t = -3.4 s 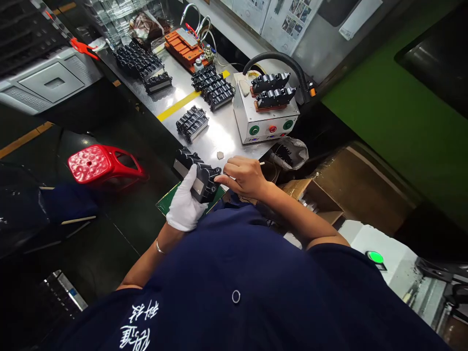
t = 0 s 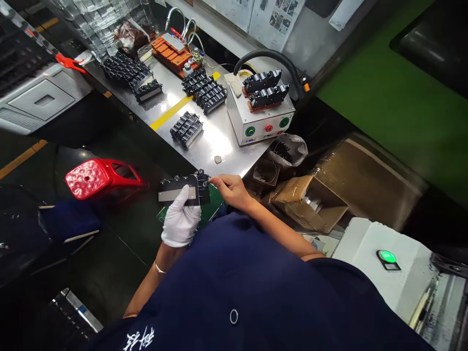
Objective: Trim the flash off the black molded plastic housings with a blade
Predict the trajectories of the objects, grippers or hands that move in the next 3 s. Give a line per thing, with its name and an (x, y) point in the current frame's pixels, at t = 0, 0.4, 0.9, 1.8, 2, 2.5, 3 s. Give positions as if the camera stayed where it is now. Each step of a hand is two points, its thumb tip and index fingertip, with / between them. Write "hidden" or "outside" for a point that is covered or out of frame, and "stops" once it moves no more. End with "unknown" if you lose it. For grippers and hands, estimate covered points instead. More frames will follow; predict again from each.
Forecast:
black molded plastic housing: (184, 189) (173, 190) (151, 195) (172, 194) stops
small metal trimming blade: (210, 179) (219, 176) (203, 198) (220, 170) (211, 183) (210, 188) (209, 190)
left hand: (185, 191)/(192, 177) (166, 194)/(166, 179) (182, 199)/(166, 177) (187, 194)/(186, 191) (191, 197)/(188, 192) (194, 195)/(194, 192) (193, 193)/(192, 192)
right hand: (210, 179)/(209, 189) (217, 173)/(215, 186) (204, 198)/(224, 208) (213, 176)/(216, 174) (213, 186)/(214, 187) (208, 187)/(220, 198) (209, 190)/(223, 201)

